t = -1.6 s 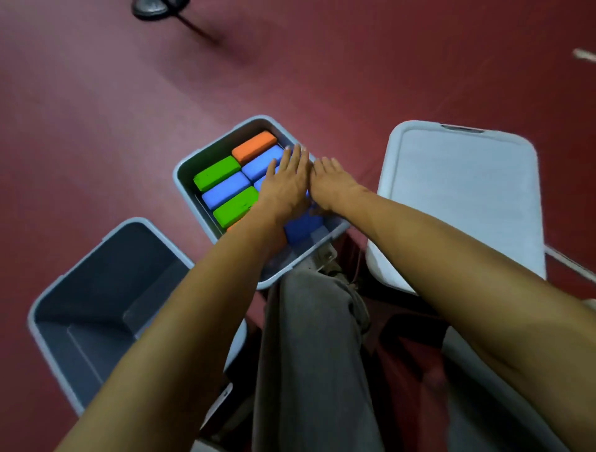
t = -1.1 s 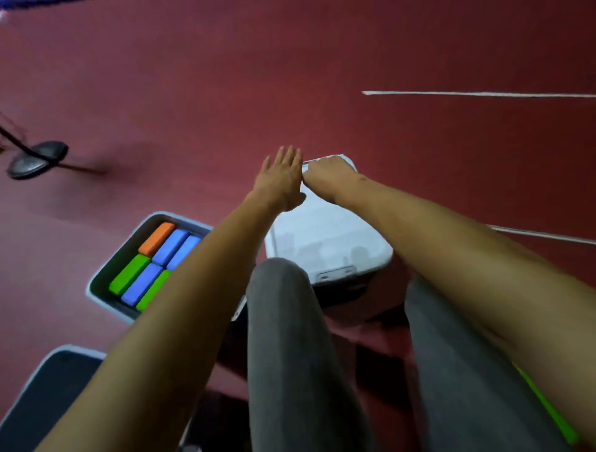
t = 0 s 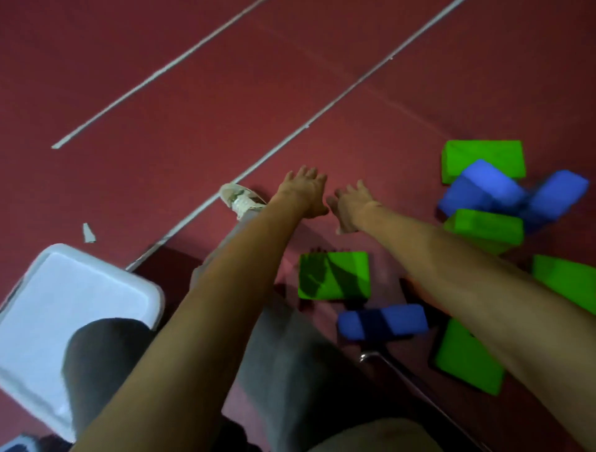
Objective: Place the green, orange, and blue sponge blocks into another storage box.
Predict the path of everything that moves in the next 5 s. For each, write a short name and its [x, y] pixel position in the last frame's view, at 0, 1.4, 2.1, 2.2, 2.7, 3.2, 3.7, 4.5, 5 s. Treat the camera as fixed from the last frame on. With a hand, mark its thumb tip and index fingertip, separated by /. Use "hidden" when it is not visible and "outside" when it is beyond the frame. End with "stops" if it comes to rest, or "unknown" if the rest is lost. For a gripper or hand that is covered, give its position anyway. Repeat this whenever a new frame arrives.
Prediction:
green sponge block: [333, 275] [329, 274] [321, 271] [321, 266] [344, 241] [387, 226] [395, 218] [169, 185] outside
green sponge block: [484, 230] [484, 230] [484, 230] [484, 230] [484, 230] [481, 231] [455, 229] [238, 147] outside
left hand: [328, 209]/[323, 171] [343, 272]/[337, 252] [339, 262]/[327, 240] [337, 258]/[325, 238] [355, 242]/[342, 200] [387, 239]/[378, 204] [379, 234]/[368, 200] [152, 218]/[119, 185] outside
right hand: [333, 231]/[332, 200] [348, 269]/[351, 250] unknown

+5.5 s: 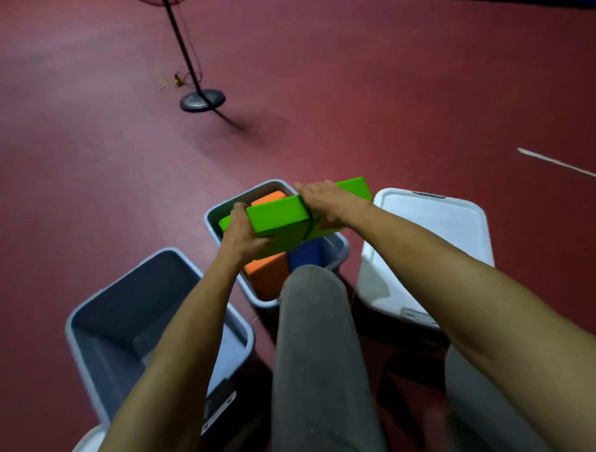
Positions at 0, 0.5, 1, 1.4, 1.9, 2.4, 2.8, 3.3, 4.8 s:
green sponge block: [278, 224] [283, 262] [274, 268] [284, 278] [278, 274] stops
green sponge block: [339, 202] [325, 233] [312, 238] [319, 254] [311, 252] stops
left hand: [273, 240]/[249, 213] [278, 277]/[258, 258] [270, 284]/[252, 267] [280, 291]/[263, 263] [287, 278]/[259, 259] [292, 276]/[275, 257] [265, 241]/[254, 224] [260, 224]/[245, 216] [255, 229]/[241, 222]
right hand: [317, 228]/[299, 184] [309, 253]/[294, 229] [298, 253]/[281, 237] [312, 269]/[304, 241] [309, 265]/[302, 235] [305, 270]/[298, 235] [269, 243]/[271, 222] [265, 219]/[267, 203] [260, 226]/[258, 212]

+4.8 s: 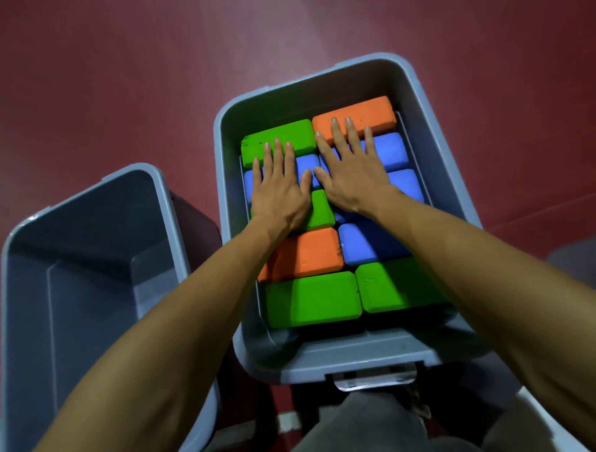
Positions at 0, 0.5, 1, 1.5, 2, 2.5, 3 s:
left hand: [305, 171]/[284, 145] [325, 208]/[302, 180] [343, 268]/[324, 224] [344, 305]/[324, 221] [330, 307]/[322, 232] [346, 305]/[323, 220] [215, 397]/[187, 287]
right hand: [318, 168]/[324, 133] [330, 188]/[352, 156] [344, 258]/[362, 215] [326, 251]/[357, 205] [401, 298]/[368, 230] [355, 283]/[350, 230] [210, 389]/[190, 303]

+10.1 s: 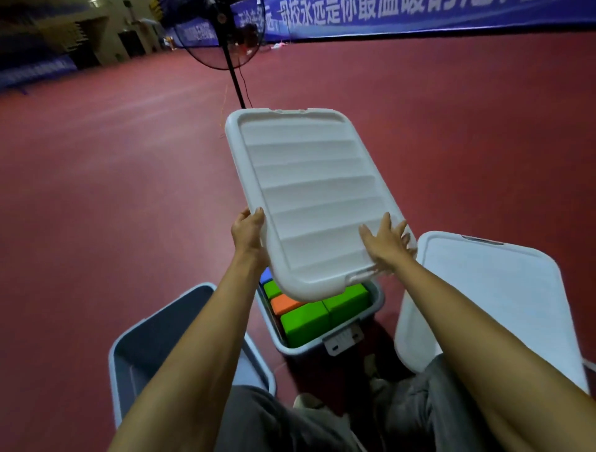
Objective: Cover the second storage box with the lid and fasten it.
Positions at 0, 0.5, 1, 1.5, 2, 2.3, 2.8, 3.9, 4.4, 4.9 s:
white ribbed box lid: [317, 199] [303, 228] [299, 255] [304, 274] [305, 273] [308, 279] [311, 275] stops
left hand: [265, 214]/[264, 209] [250, 240]/[251, 239] [253, 263]/[249, 267] [261, 282]/[261, 285] [263, 291]/[262, 293] [269, 302]/[259, 304] [343, 329]/[322, 296] [345, 339]/[331, 303] [337, 330]/[332, 302] [337, 331]/[332, 303]
right hand: [361, 227]/[389, 214] [376, 241]/[397, 231] [378, 261]/[381, 248] [375, 277]/[375, 266] [368, 276]/[368, 264] [374, 287]/[376, 276] [355, 296]/[389, 298] [350, 298]/[361, 319] stops

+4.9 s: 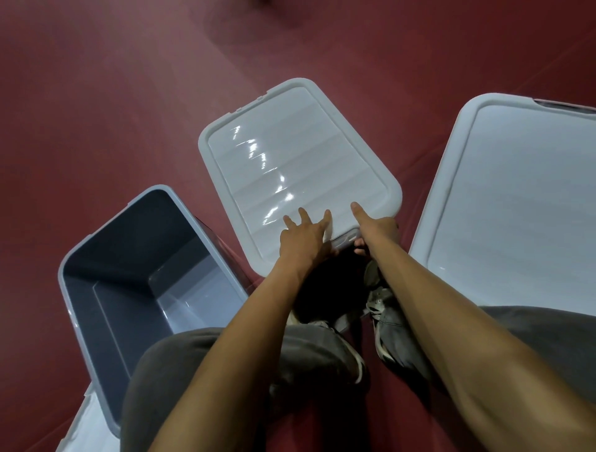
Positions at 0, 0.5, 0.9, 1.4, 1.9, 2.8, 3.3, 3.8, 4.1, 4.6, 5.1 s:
white ribbed box lid: [298, 173] [291, 177] [288, 176] [288, 176] [289, 174] [294, 180] [295, 181] [297, 184] [303, 189] [292, 186] [292, 186]
left hand: [331, 245]/[326, 210] [331, 252]/[326, 211] [291, 219]/[300, 187] [263, 168]/[255, 149] [256, 111]/[249, 96] [265, 96]/[249, 113] [262, 95]/[248, 102] [260, 94]/[248, 101] [257, 105]/[251, 96] [257, 124]/[253, 106] outside
right hand: [353, 201]/[361, 228] [362, 221]/[355, 235] [314, 208]/[335, 187] [270, 173]/[274, 149] [257, 138]/[261, 117] [258, 137]/[260, 118] [257, 138]/[260, 117] [258, 138]/[261, 118] [260, 137]/[264, 121] [261, 127]/[258, 93] [265, 32]/outside

